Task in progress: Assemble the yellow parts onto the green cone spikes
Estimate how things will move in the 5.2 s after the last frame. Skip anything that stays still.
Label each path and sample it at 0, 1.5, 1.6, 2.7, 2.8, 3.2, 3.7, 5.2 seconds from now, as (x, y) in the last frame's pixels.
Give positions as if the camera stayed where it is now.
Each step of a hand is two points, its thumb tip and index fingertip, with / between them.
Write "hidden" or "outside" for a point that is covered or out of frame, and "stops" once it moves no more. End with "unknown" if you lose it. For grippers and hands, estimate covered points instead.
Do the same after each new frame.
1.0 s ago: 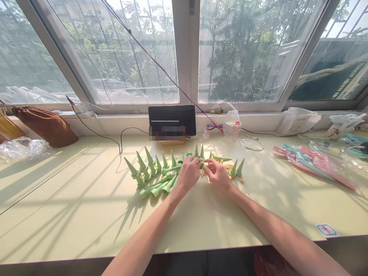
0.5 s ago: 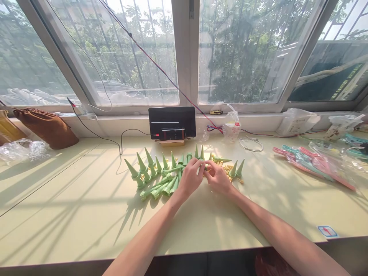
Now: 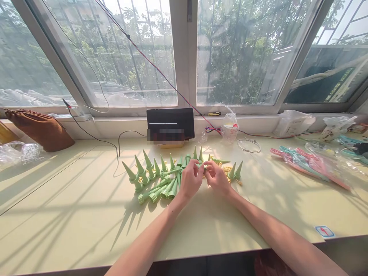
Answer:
green cone spike: (200, 164) (191, 158) (191, 158) (192, 157) (193, 157) (195, 158) (195, 157) (203, 163)
left hand: (203, 166)/(201, 166) (196, 164)/(192, 156) (194, 164)/(192, 157) (195, 164)/(194, 157) (196, 164)/(195, 157) (197, 164)/(196, 158) (197, 164)/(196, 159) (209, 168)/(207, 165)
right hand: (204, 171)/(203, 167) (203, 171)/(204, 170) (203, 172)/(204, 170) (204, 176)/(200, 173) (204, 177)/(199, 174) (203, 181)/(198, 178) (203, 182)/(200, 181) (206, 167)/(206, 166)

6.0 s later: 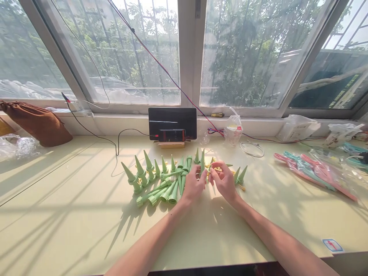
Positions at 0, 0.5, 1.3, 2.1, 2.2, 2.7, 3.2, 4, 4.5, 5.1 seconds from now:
left hand: (209, 169)/(206, 171) (208, 169)/(206, 169) (207, 166)/(207, 175) (200, 163)/(204, 171) (200, 163)/(204, 172) (200, 163)/(204, 172) (201, 164)/(204, 172) (204, 166)/(207, 173) (206, 168)/(207, 177) (212, 173)/(209, 175)
right hand: (211, 169)/(212, 167) (209, 169)/(212, 170) (210, 168)/(210, 174) (208, 170)/(208, 171) (209, 170)/(208, 171) (209, 170)/(209, 173) (209, 170)/(209, 175) (211, 167)/(214, 178) stops

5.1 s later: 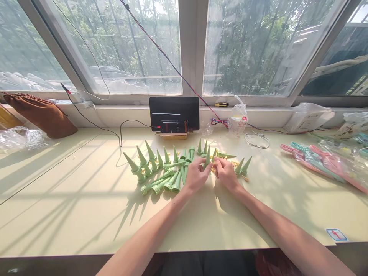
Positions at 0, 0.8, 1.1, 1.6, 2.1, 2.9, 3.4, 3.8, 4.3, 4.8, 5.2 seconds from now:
left hand: (214, 164)/(211, 166) (210, 159)/(210, 165) (209, 159)/(209, 162) (209, 159)/(208, 165) (209, 160)/(209, 164) (211, 162)/(212, 160) (211, 163)/(212, 163) (209, 161)/(208, 164) stops
right hand: (215, 157)/(219, 170) (211, 161)/(210, 161) (211, 160)/(210, 161) (211, 159)/(212, 163) (211, 159)/(213, 166) (211, 158)/(214, 168) (212, 158)/(215, 168) (210, 159)/(209, 164) (209, 161)/(209, 165) (209, 161)/(213, 169) (209, 160)/(215, 171)

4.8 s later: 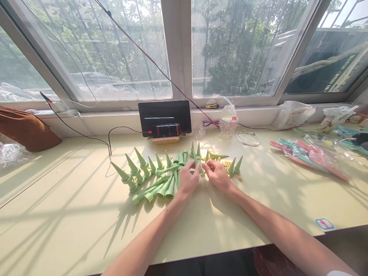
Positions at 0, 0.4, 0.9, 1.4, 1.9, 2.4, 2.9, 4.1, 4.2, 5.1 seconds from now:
green cone spike: (196, 161) (197, 159) (199, 160) (197, 159) (198, 165) (197, 165) (199, 159) (194, 165) (199, 164) (206, 173)
left hand: (201, 164)/(202, 169) (202, 164)/(202, 167) (203, 165)/(204, 161) (202, 163)/(202, 163) (196, 160)/(200, 164) (199, 161)/(202, 168) (201, 162)/(203, 167) (197, 158)/(195, 167) (198, 158)/(197, 174) (205, 163)/(203, 177)
right hand: (202, 164)/(207, 172) (203, 163)/(209, 173) (203, 161)/(209, 173) (204, 161)/(208, 171) (202, 166)/(200, 163) (201, 167)/(203, 171) (201, 165)/(207, 173) (206, 161)/(206, 164) (207, 162)/(206, 165) (207, 160)/(210, 167)

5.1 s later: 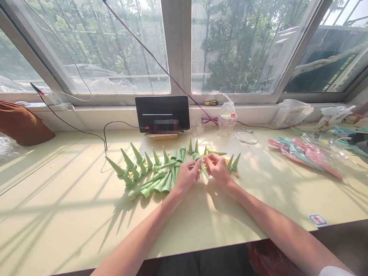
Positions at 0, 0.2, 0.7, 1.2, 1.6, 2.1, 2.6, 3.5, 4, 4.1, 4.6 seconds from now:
green cone spike: (203, 169) (204, 169) (202, 164) (203, 158) (198, 162) (199, 166) (200, 166) (200, 160) (199, 161) (199, 162) (203, 166)
left hand: (202, 160)/(200, 173) (204, 162)/(199, 176) (206, 165)/(206, 168) (205, 163)/(201, 162) (196, 154)/(199, 172) (200, 157)/(199, 169) (202, 159)/(201, 165) (194, 154)/(196, 165) (199, 157)/(204, 170) (199, 157)/(202, 169) (206, 162)/(200, 174)

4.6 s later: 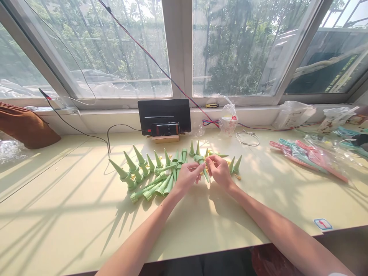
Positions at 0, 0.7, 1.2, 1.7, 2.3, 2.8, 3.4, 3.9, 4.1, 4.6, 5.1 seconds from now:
left hand: (207, 165)/(202, 177) (208, 167)/(203, 173) (207, 167)/(205, 167) (207, 167)/(205, 168) (205, 168)/(204, 170) (205, 167)/(203, 171) (206, 167)/(205, 167) (204, 160)/(201, 157) (201, 158)/(203, 159) (199, 157)/(203, 160) (197, 157)/(202, 163)

